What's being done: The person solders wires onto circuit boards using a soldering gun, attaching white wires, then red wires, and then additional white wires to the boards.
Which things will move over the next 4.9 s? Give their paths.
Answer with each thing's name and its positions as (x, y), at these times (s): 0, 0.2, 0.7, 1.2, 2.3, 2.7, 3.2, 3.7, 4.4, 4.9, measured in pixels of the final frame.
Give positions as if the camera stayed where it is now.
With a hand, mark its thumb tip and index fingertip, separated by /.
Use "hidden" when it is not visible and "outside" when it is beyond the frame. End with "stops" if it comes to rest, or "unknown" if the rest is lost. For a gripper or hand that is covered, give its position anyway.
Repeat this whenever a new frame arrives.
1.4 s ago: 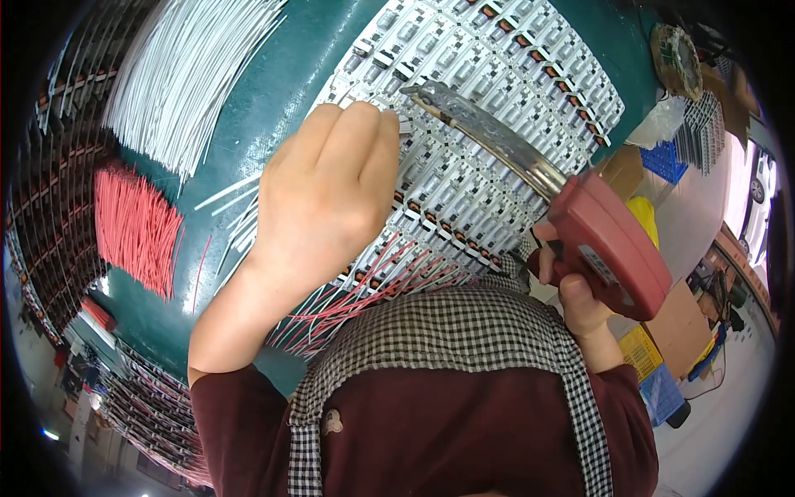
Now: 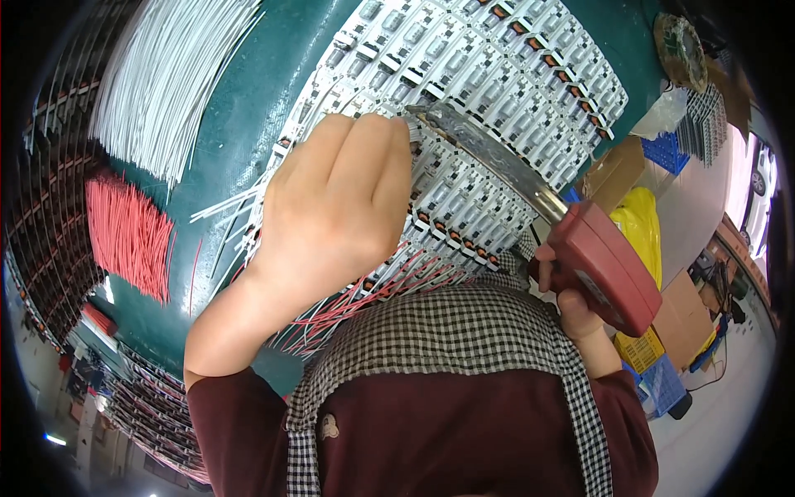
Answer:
red soldering gun: (578, 234) (571, 234) (595, 237) (578, 242) (585, 246) (566, 246) (590, 256) (635, 215) (595, 170) (615, 191)
small bunch of white wires: (246, 199) (245, 202) (246, 206) (270, 223) (276, 241) (286, 238) hidden hidden hidden hidden
left hand: (377, 171)/(391, 132) (375, 170)/(385, 134) (371, 163)/(385, 135) (392, 176)/(405, 149) (402, 184)/(416, 168) (406, 192)/(413, 180) (397, 189)/(414, 168) (387, 174)/(408, 129) (342, 108)/(358, 94) (327, 121)/(337, 108)
right hand: (539, 301)/(561, 221) (529, 298)/(551, 231) (563, 308)/(577, 209) (544, 301)/(569, 219) (552, 306)/(569, 226) (526, 303)/(549, 245) (559, 315)/(572, 233) (607, 271)/(620, 217) (584, 204)/(574, 166) (606, 219)/(602, 182)

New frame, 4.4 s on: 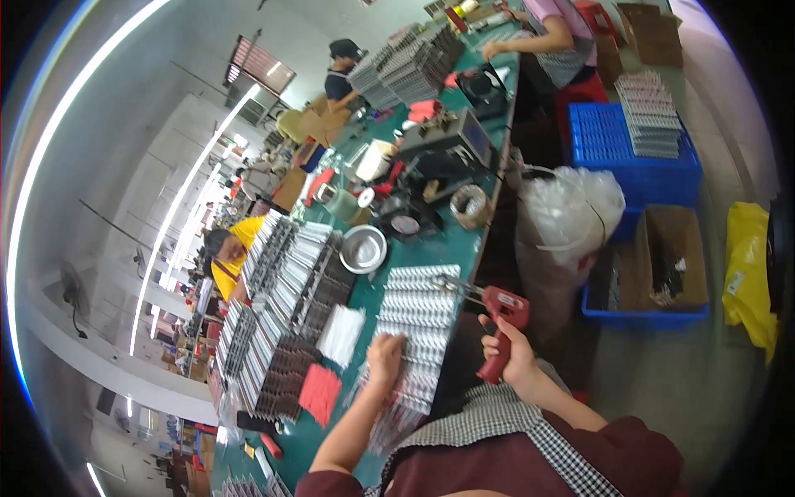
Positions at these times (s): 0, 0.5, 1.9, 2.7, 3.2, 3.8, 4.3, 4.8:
red soldering gun: (496, 301) (527, 294) (481, 273) (480, 324) (509, 336) (490, 325) (517, 338) (494, 326)
left hand: (398, 343)/(402, 338) (395, 349)/(397, 344) (410, 352)/(407, 338) (411, 353)/(407, 339) (411, 352)/(408, 340) (409, 352)/(407, 340) (416, 353)/(413, 344) (416, 355)/(412, 345)
right hand: (502, 319)/(491, 310) (535, 311)/(522, 300) (473, 310)/(498, 276) (458, 357)/(489, 342) (500, 375)/(503, 349) (470, 363)/(499, 335) (502, 384)/(511, 358) (474, 357)/(502, 339)

